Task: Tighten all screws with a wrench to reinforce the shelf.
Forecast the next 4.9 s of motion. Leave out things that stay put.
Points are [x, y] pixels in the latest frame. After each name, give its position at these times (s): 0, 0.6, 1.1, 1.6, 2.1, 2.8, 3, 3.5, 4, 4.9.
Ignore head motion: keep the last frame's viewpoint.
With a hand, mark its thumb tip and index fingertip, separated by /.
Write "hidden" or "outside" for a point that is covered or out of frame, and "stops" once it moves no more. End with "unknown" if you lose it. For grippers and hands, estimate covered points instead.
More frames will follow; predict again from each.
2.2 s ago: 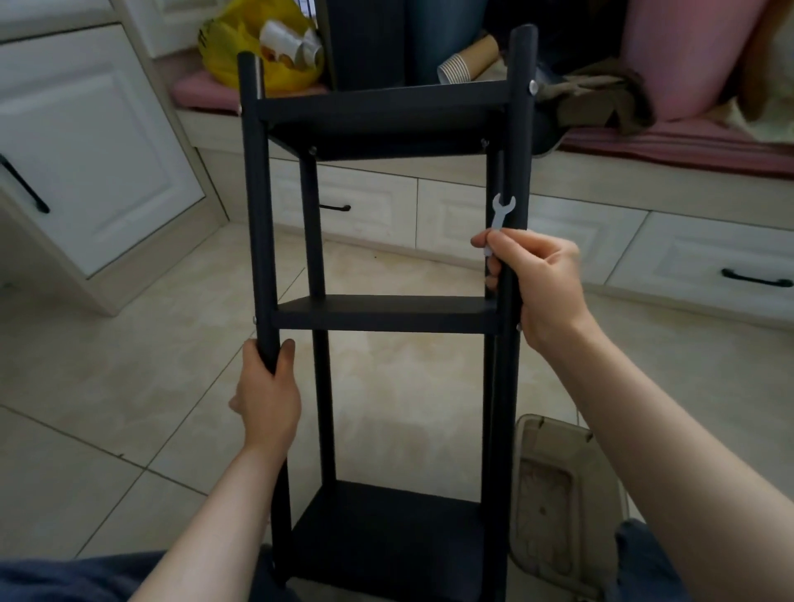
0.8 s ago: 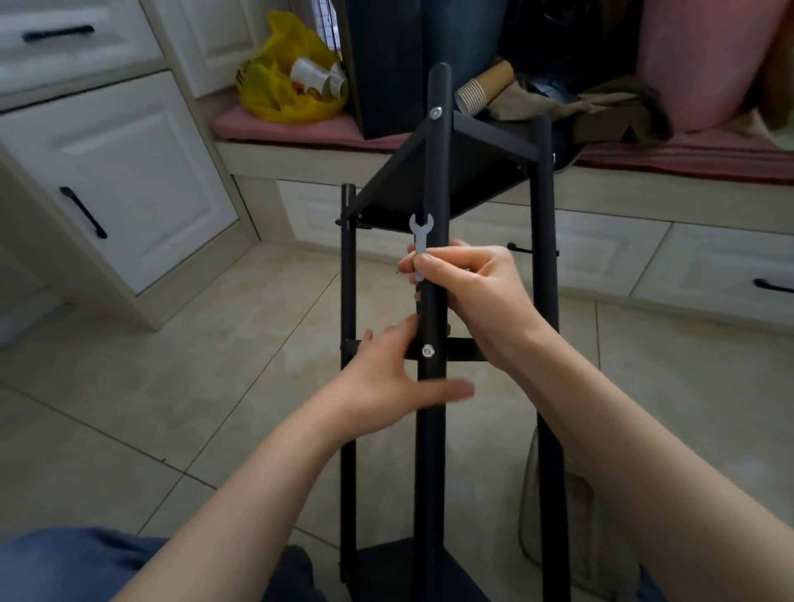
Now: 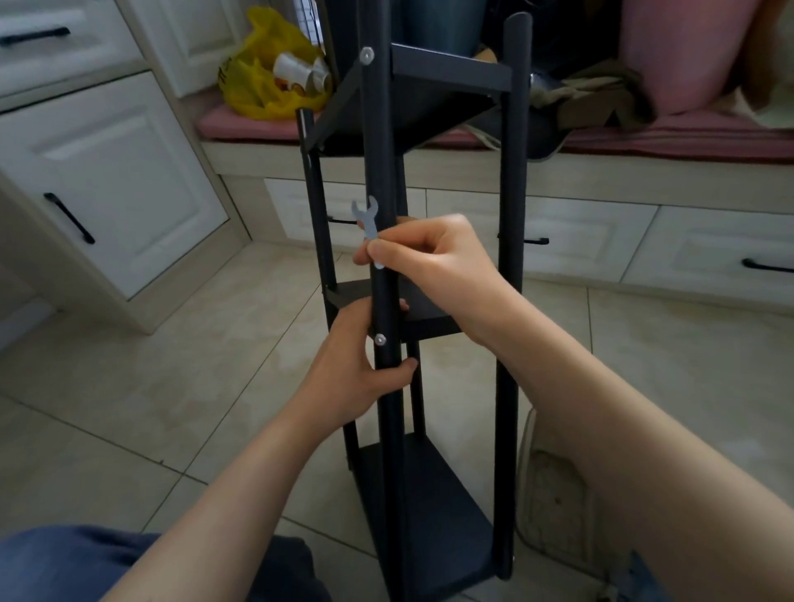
black three-tier shelf rack: [419, 310] [402, 291] [413, 289] [412, 288] [412, 289] [403, 287] [405, 288] [411, 291] stops
small silver wrench: [371, 230] [418, 306] [408, 327] [394, 316] [389, 316] [383, 316] [382, 316] [386, 319] [387, 321] [389, 325]
left hand: [412, 361]/[404, 306] [395, 343]/[386, 283] [406, 332]/[399, 278] [396, 338]/[392, 282] [400, 340]/[391, 282] [387, 341]/[384, 282] [387, 344]/[385, 282] [394, 350]/[390, 287] stops
right hand: [375, 244]/[360, 254] [416, 319]/[409, 325] [407, 339]/[397, 346] [395, 323]/[385, 330] [390, 325]/[380, 332] [368, 325]/[365, 323] [379, 324]/[375, 336] [388, 328]/[379, 344] [380, 328]/[370, 335] [388, 333]/[382, 348]

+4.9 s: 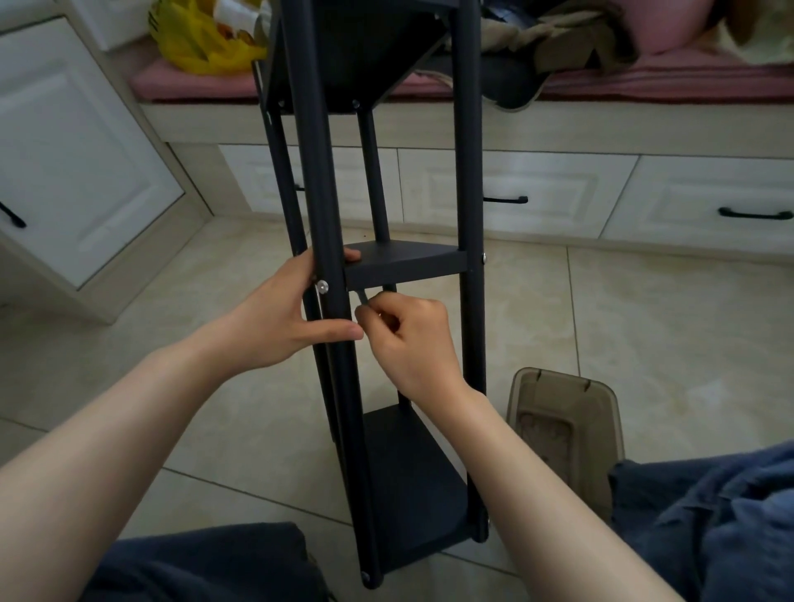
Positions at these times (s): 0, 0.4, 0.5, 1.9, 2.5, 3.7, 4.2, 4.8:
small silver wrench: [362, 298] [362, 294] [360, 293] [432, 244] [479, 194] [401, 82] [379, 88] [362, 103]
left hand: [364, 329]/[362, 253] [363, 328]/[362, 254] [364, 329]/[363, 254] [364, 324]/[361, 247] [362, 337]/[366, 259] [312, 257]/[297, 216] [282, 223]/[238, 134] [404, 276]/[407, 246]
right hand: [362, 307]/[356, 324] [362, 299]/[357, 311] [361, 299]/[355, 309] [428, 257]/[421, 275] [470, 209]/[456, 219] [390, 107]/[380, 121] [375, 110]/[357, 121] [357, 121]/[339, 133]

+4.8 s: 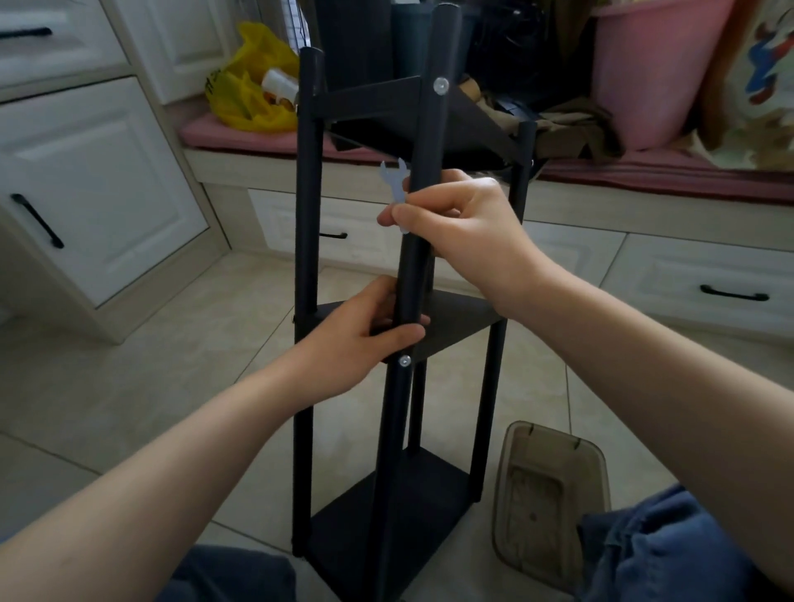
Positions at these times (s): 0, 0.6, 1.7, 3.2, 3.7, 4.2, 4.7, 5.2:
black three-tier shelf rack: [407, 323] [391, 321] [374, 319] [374, 309] [362, 307] [366, 313] [383, 314] [388, 312]
small silver wrench: [398, 192] [416, 266] [349, 369] [349, 361] [335, 344] [326, 342] [333, 342] hidden
left hand: [417, 327]/[421, 302] [376, 323]/[381, 276] [352, 309]/[354, 299] [344, 301]/[335, 294] [327, 290]/[330, 272] [334, 263]/[326, 272] [346, 265]/[340, 276] [358, 261]/[352, 272]
right hand: [393, 205]/[377, 212] [417, 280]/[404, 284] [349, 377]/[337, 392] [326, 349]/[326, 357] [338, 354]/[330, 360] [329, 349]/[327, 371] [336, 347]/[335, 372] [335, 341]/[332, 357]

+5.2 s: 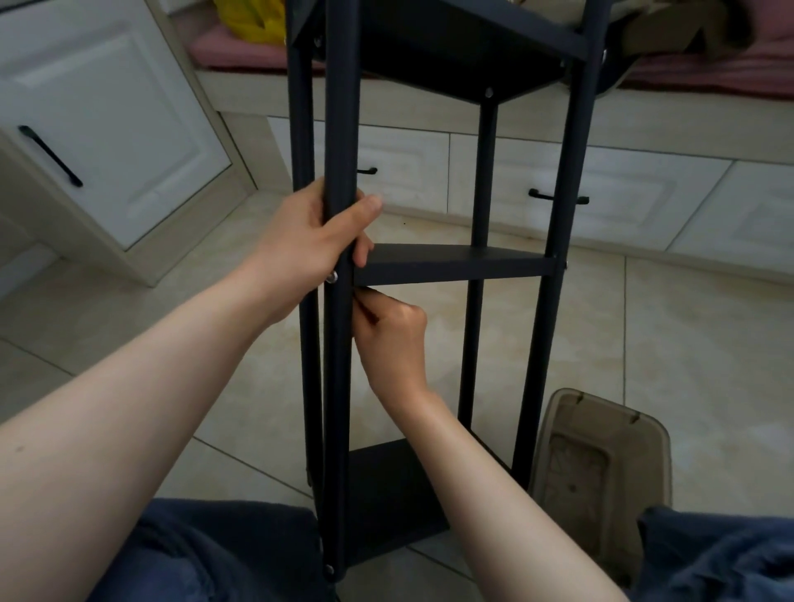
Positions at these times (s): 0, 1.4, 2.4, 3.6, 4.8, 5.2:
black three-tier shelf rack: [416, 262] [416, 265] [416, 264] [432, 288] [392, 261] [405, 285]
small silver wrench: hidden [362, 293] hidden [594, 240] [500, 156] [462, 185]
left hand: [377, 194]/[370, 210] [379, 190]/[371, 207] [385, 189]/[375, 206] [387, 257]/[375, 259] [274, 225]/[258, 212] [277, 241]/[254, 225]
right hand: [352, 295]/[349, 314] [361, 301]/[360, 328] [360, 299]/[356, 322] [590, 250]/[587, 259] [498, 183]/[483, 192] [463, 215]/[443, 215]

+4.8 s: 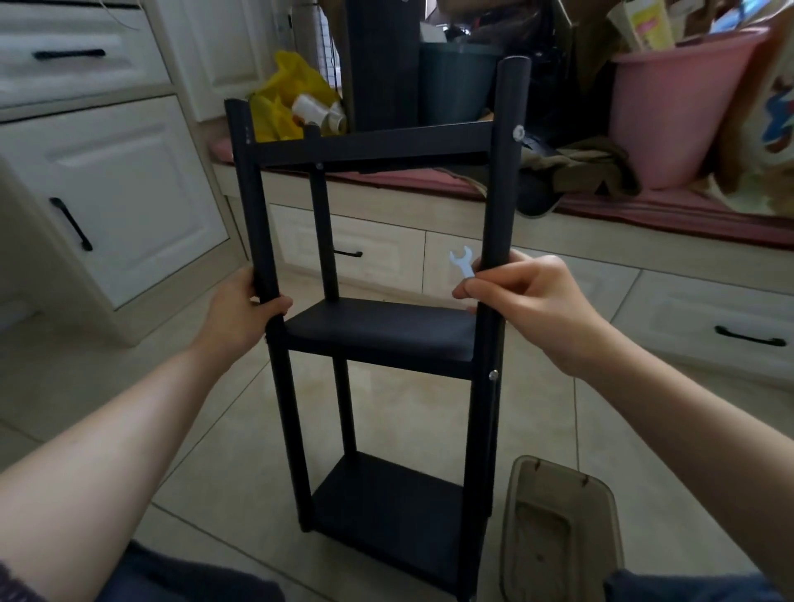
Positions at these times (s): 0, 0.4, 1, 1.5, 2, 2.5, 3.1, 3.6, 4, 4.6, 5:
black three-tier shelf rack: [387, 333] [395, 352] [395, 359] [406, 366] [391, 348] [380, 346] [388, 361] [408, 380] [408, 378] [410, 381] [413, 381]
small silver wrench: [466, 269] [443, 287] [423, 290] [413, 289] [445, 303] [372, 391] [372, 395] [386, 403] stops
left hand: [289, 300]/[278, 289] [289, 312]/[270, 298] [295, 338]/[254, 302] [434, 356]/[441, 348] [399, 304]/[398, 313] [376, 293]/[372, 298] [378, 295]/[370, 311] [391, 306]/[386, 321] stops
right hand: [465, 285]/[455, 291] [443, 305]/[430, 305] [425, 310]/[408, 308] [421, 307]/[406, 305] [440, 311]/[429, 323] [374, 400]/[368, 413] [375, 408]/[365, 426] [387, 410]/[383, 440] [391, 409]/[388, 440] [379, 405]/[369, 413] [371, 401]/[363, 424]

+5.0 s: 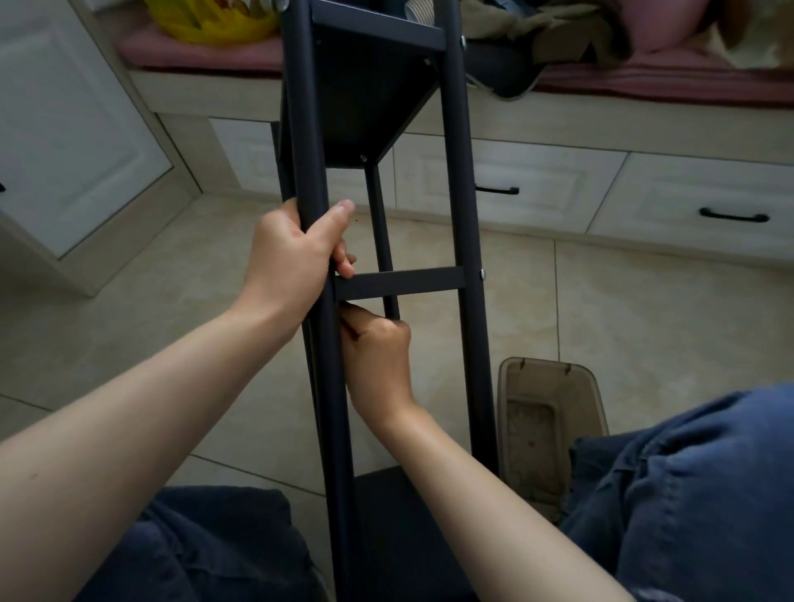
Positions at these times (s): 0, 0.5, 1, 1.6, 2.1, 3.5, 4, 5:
black three-tier shelf rack: [377, 284] [377, 289] [377, 290] [379, 290] [377, 292] [385, 289] [385, 288] [389, 254]
small silver wrench: [348, 308] [352, 311] [349, 310] hidden hidden hidden [367, 311] [537, 401]
left hand: [345, 198]/[341, 221] [348, 201]/[342, 222] [349, 203]/[343, 222] [349, 203]/[346, 225] [345, 206]/[341, 226] [354, 202]/[352, 224] [358, 198]/[354, 220] [367, 184]/[365, 208]
right hand: [335, 312]/[330, 337] [355, 322]/[352, 351] [353, 317]/[349, 345] [346, 314]/[338, 332] [341, 316]/[330, 312] [345, 318]/[339, 343] [368, 328]/[358, 335] [535, 404]/[530, 425]

